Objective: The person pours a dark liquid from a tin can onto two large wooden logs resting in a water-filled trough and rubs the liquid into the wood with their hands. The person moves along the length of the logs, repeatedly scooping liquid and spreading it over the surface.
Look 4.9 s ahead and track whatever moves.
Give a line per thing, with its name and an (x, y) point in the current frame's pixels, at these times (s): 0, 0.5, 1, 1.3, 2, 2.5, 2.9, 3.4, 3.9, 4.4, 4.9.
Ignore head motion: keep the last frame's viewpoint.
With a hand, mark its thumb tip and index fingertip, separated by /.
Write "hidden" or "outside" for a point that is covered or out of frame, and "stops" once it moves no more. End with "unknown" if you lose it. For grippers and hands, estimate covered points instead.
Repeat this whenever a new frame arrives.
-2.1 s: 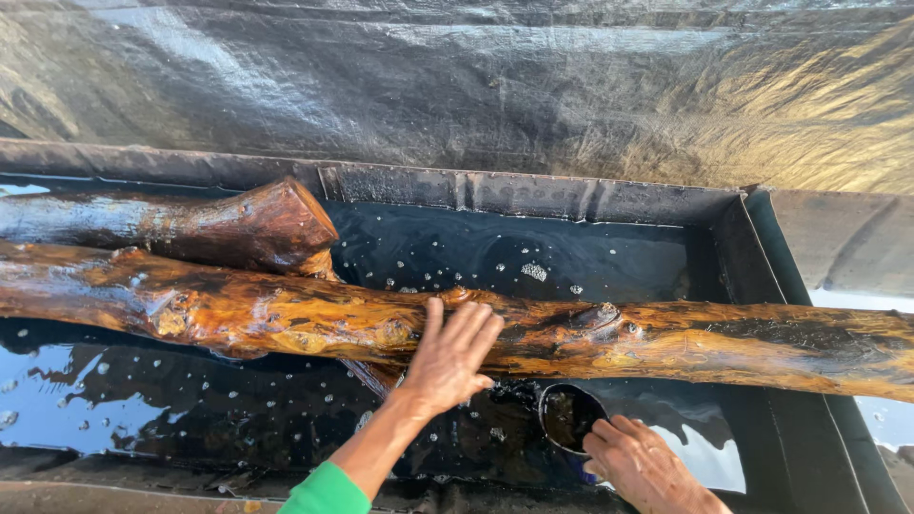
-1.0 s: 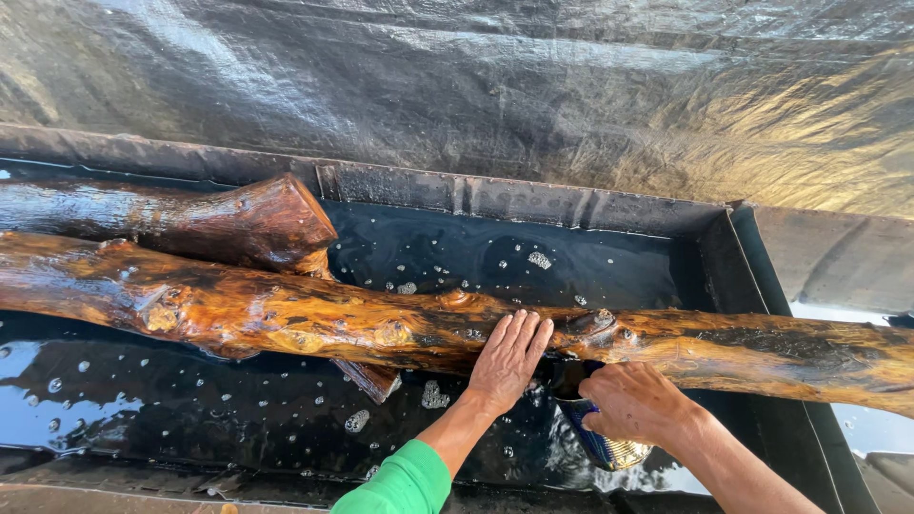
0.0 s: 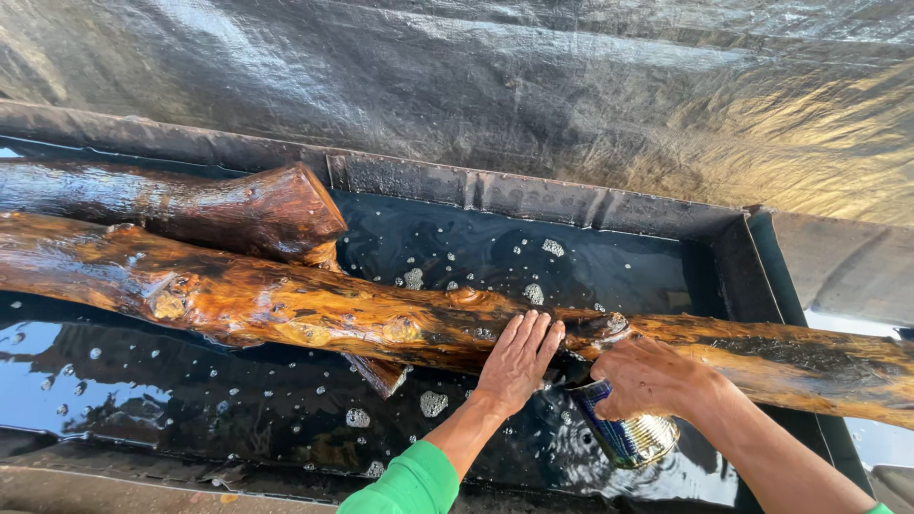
ribbed tin can: (623, 425) (642, 455) (584, 424) (564, 416) (632, 444) (637, 419) (662, 418) (675, 435) (566, 434) (593, 430) (574, 440)
left hand: (536, 368)/(557, 321) (535, 357)/(559, 321) (545, 381)/(564, 322) (545, 383)/(563, 323) (547, 383)/(568, 322) (542, 383)/(554, 319) (543, 383)/(547, 324) (540, 379)/(554, 319) (542, 382)/(554, 318) (546, 383)/(560, 319) (550, 387)/(564, 322)
right hand: (608, 410)/(616, 392) (630, 453)/(629, 423) (597, 450)/(605, 453) (579, 448)/(583, 440) (617, 440)/(635, 425) (606, 402)/(626, 384) (625, 397)/(642, 381) (646, 418)/(664, 405) (584, 459)/(589, 458) (567, 460)/(574, 457) (598, 484)/(603, 470)

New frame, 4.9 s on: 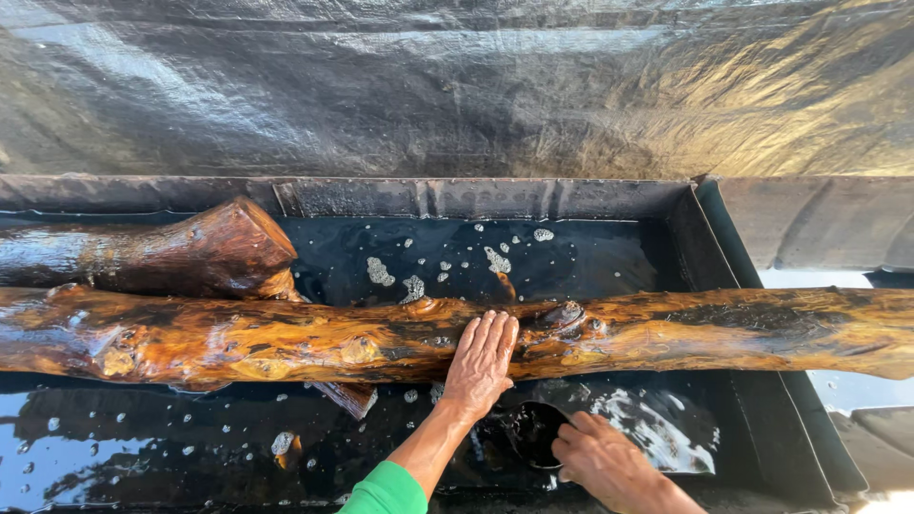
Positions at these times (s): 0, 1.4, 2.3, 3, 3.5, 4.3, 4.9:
ribbed tin can: (537, 434) (671, 403) (714, 384) (725, 352) (727, 375) (663, 425) (652, 429)
left hand: (511, 384)/(513, 319) (531, 382)/(527, 313) (617, 360)/(627, 302) (628, 364)/(626, 294) (650, 373)/(646, 299) (626, 369)/(643, 304) (630, 370)/(647, 305)
right hand: (564, 475)/(568, 460) (647, 400)/(662, 378) (704, 396)/(716, 376) (710, 362)/(716, 367) (741, 422)/(749, 398) (631, 452)/(635, 447) (679, 475)/(684, 457)

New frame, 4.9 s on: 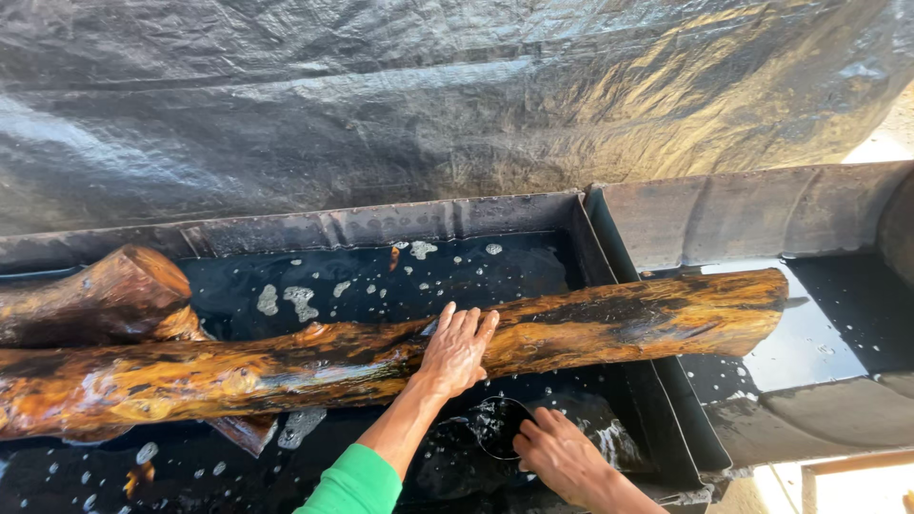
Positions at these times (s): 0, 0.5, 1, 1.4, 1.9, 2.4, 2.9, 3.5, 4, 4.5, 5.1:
ribbed tin can: (503, 428) (621, 396) (663, 383) (682, 381) (713, 374) (729, 368) (729, 361) (713, 318) (697, 317) (575, 424) (594, 413)
left hand: (483, 373)/(492, 310) (561, 376)/(558, 295) (570, 344)/(574, 286) (562, 334)/(570, 281) (588, 363)/(572, 287) (585, 363)/(570, 290) (583, 361)/(569, 290) (586, 365)/(571, 287) (587, 365)/(572, 286) (589, 367)/(577, 286) (598, 369)/(585, 289)
right hand: (525, 471)/(531, 453) (622, 436)/(635, 416) (647, 390)/(657, 366) (658, 377)/(671, 355) (688, 373)/(694, 349) (704, 371)/(706, 346) (705, 364)/(706, 343) (676, 343)/(680, 340) (667, 347)/(648, 326) (591, 460)/(593, 449) (571, 444)/(570, 431)

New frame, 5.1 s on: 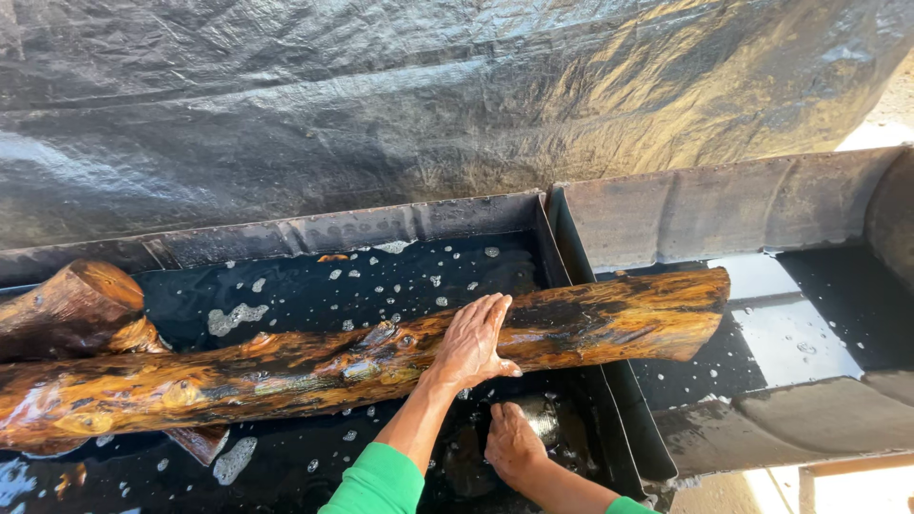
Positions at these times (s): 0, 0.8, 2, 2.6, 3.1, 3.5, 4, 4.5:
ribbed tin can: (528, 420) (524, 426) (643, 370) (609, 366) (635, 362) (627, 352) (615, 338) (650, 331)
left hand: (518, 377)/(504, 294) (520, 380)/(507, 295) (555, 345)/(549, 281) (523, 373)/(503, 301) stops
right hand: (501, 453)/(504, 439) (542, 477)/(547, 456) (641, 395)/(651, 370) (601, 385)/(609, 357) (629, 388)/(636, 360) (623, 381)/(627, 349) (612, 362)/(592, 340) (584, 368)/(574, 343)

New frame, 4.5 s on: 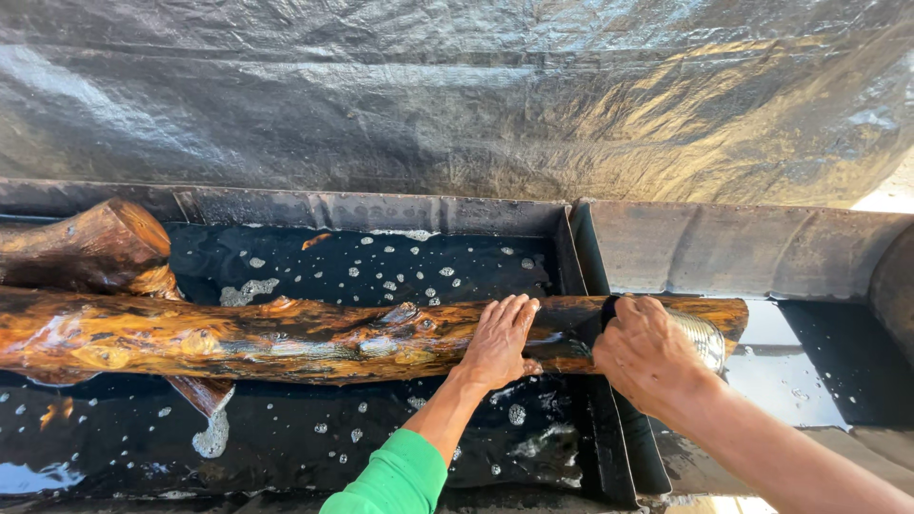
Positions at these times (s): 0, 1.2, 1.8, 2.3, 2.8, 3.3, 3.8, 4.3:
ribbed tin can: (677, 340) outside outside outside (623, 423) (526, 391) (531, 405) (519, 398)
long orange-brown log: (197, 338) (197, 338) (197, 338) (197, 338) (197, 338) (197, 338) (197, 338) (425, 308)
right hand: (609, 366)/(603, 342) outside outside outside (611, 470)/(631, 469) (577, 424)/(572, 409) (706, 358)/(665, 364) (731, 314)/(676, 313)

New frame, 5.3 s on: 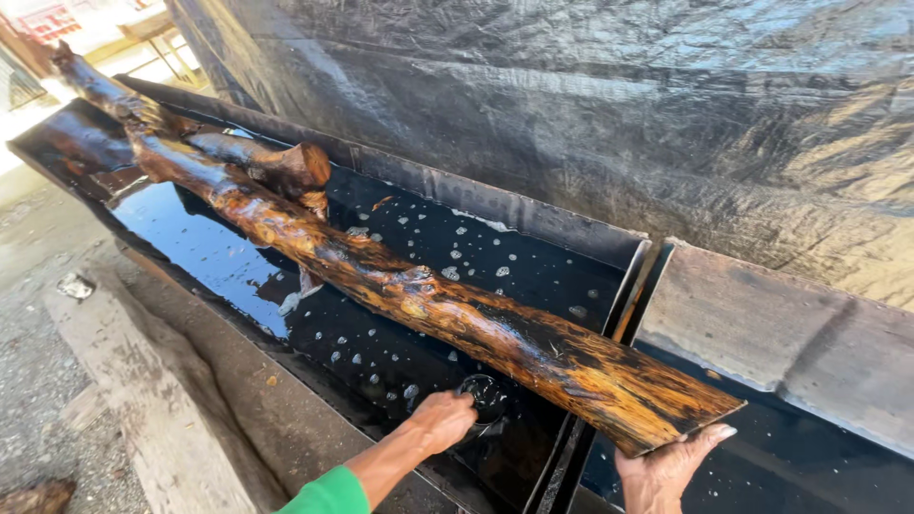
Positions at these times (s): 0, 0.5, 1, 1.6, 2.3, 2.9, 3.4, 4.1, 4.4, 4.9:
ribbed tin can: (481, 403) (463, 412) (491, 394) (512, 392) (537, 401) (578, 423) (599, 453) (680, 491) (683, 480) (653, 491)
left hand: (468, 421)/(467, 422) (451, 432)/(438, 428) (473, 412)/(460, 400) (498, 403)/(493, 384) (526, 414)/(522, 395) (563, 436)/(548, 415) (585, 474)/(559, 450) (667, 509)/(641, 473) (672, 504)/(645, 463) (636, 506)/(618, 468)
right hand: (735, 436)/(684, 383) (707, 448)/(671, 397) (729, 431)/(685, 382) (733, 438)/(691, 412) (608, 429)/(637, 378) (614, 438)/(643, 382) (712, 452)/(660, 405) (679, 433)/(649, 397) (681, 431)/(654, 397) (688, 425)/(652, 388)

